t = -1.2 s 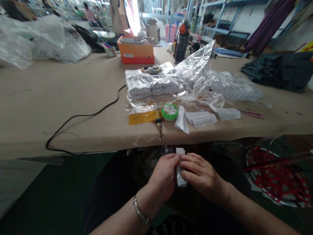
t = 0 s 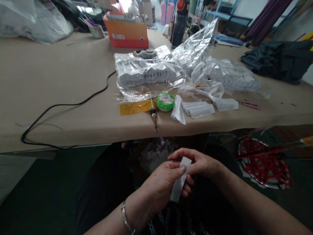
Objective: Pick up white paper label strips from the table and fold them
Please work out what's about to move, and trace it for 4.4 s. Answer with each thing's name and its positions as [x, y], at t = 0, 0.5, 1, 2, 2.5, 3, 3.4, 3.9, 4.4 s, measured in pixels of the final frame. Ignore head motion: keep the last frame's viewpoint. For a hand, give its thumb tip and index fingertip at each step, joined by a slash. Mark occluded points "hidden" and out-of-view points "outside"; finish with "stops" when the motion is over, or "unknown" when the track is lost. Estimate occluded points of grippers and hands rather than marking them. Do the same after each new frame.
white paper label strips: [180, 180] [176, 182] [173, 182] [156, 141] [156, 139] [156, 143] hidden hidden hidden
white paper label strips: hidden hidden hidden hidden hidden hidden hidden [183, 117] [184, 141]
left hand: [187, 166]/[191, 174] [185, 169]/[188, 177] [180, 165]/[183, 172] [156, 138]/[159, 141] [154, 136]/[157, 139] [152, 141]/[157, 144] [150, 146]/[152, 144] [170, 150]/[172, 153] [187, 136]/[189, 138]
right hand: [187, 174]/[176, 160] [180, 173]/[176, 159] [180, 164]/[179, 160] [159, 137]/[161, 140] [160, 135]/[160, 137] [162, 137]/[162, 136] [170, 106]/[169, 102] [189, 127]/[184, 123] [194, 143]/[190, 132]

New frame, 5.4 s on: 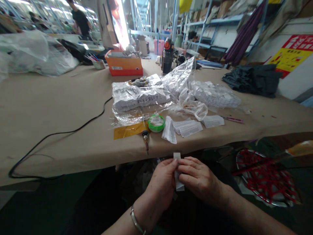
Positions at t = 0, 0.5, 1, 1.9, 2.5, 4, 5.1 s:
white paper label strips: [178, 172] [174, 176] [172, 179] [168, 190] [166, 201] [147, 164] hidden
left hand: [181, 160]/[182, 162] [178, 165]/[178, 165] [175, 167]/[176, 167] [171, 173]/[176, 177] [173, 184]/[176, 194] [146, 161]/[149, 162] [143, 168]/[145, 161]
right hand: [182, 181]/[178, 181] [209, 139]/[210, 132] [180, 188]/[176, 191] [177, 181]/[173, 164] [172, 191]/[161, 174] [149, 160]/[151, 162] [170, 154]/[168, 146]

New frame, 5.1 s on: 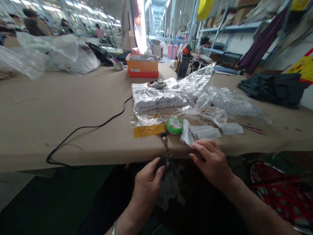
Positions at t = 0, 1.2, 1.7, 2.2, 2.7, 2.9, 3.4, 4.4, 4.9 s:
white paper label strips: hidden [191, 185] [193, 180] [193, 186] [191, 190] [192, 190] [183, 192] outside outside
left hand: [163, 168]/[164, 161] [194, 168]/[193, 171] [199, 167]/[196, 173] [199, 173]/[194, 174] [195, 174]/[193, 176] [195, 173]/[196, 177] [186, 178]/[184, 179] [199, 212]/outside [202, 223]/outside
right hand: [191, 157]/[189, 148] [212, 149]/[207, 144] [204, 194]/[196, 192] [224, 147]/[230, 133] [238, 147]/[234, 147] [226, 169]/[223, 169] [190, 205]/[187, 207] [203, 225]/[185, 206] [198, 229]/[188, 203]

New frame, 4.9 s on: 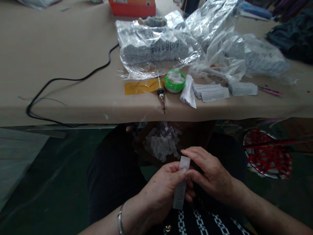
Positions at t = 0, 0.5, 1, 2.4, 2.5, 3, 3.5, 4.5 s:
white paper label strips: [181, 183] [180, 186] [171, 168] [163, 119] [163, 119] [160, 125] hidden hidden
white paper label strips: hidden hidden hidden hidden hidden hidden [194, 105] [191, 139]
left hand: [193, 169]/[196, 178] [190, 166]/[193, 178] [178, 157]/[180, 169] [161, 117]/[165, 121] [161, 116]/[164, 120] [159, 126]/[162, 123] [180, 130]/[183, 133] [197, 126]/[197, 126]
right hand: [188, 173]/[181, 155] [188, 174]/[181, 157] [173, 154]/[176, 156] [167, 115]/[167, 118] [167, 114]/[167, 118] [183, 119]/[182, 117] [200, 117]/[195, 115] [206, 131]/[201, 131]

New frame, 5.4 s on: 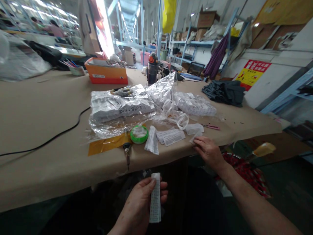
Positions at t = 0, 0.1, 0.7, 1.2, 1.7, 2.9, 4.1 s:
white paper label strips: [156, 198] [156, 198] [149, 205] [151, 219] [148, 230] outside [129, 184]
left hand: [161, 180]/[159, 179] [161, 180]/[160, 180] [153, 184]/[153, 187] [155, 193]/[161, 196] [158, 207]/[161, 219] [154, 208]/[157, 224] [127, 182]/[132, 184]
right hand: [195, 147]/[194, 142] [198, 147]/[196, 146] [153, 216]/[151, 220] [157, 192]/[157, 187] [157, 211]/[148, 196] [152, 216]/[147, 196] [133, 179]/[134, 182]

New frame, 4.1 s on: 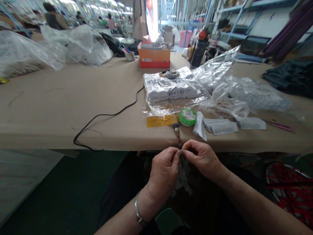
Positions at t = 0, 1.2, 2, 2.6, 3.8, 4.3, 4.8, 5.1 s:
white paper label strips: hidden hidden [204, 132] [205, 168] [209, 172] [201, 173] [205, 176] [200, 176]
left hand: [180, 153]/[182, 157] [175, 158]/[178, 155] [190, 169]/[193, 172] [208, 155]/[209, 155] [215, 160]/[212, 161] [205, 162]/[203, 160] [210, 163]/[209, 164] [206, 164]/[202, 164]
right hand: [184, 153]/[185, 155] [193, 139]/[189, 133] [209, 144]/[205, 137] [218, 152]/[221, 135] [216, 181]/[210, 175] [249, 141]/[249, 134] [215, 183]/[209, 183] [206, 185]/[200, 185]

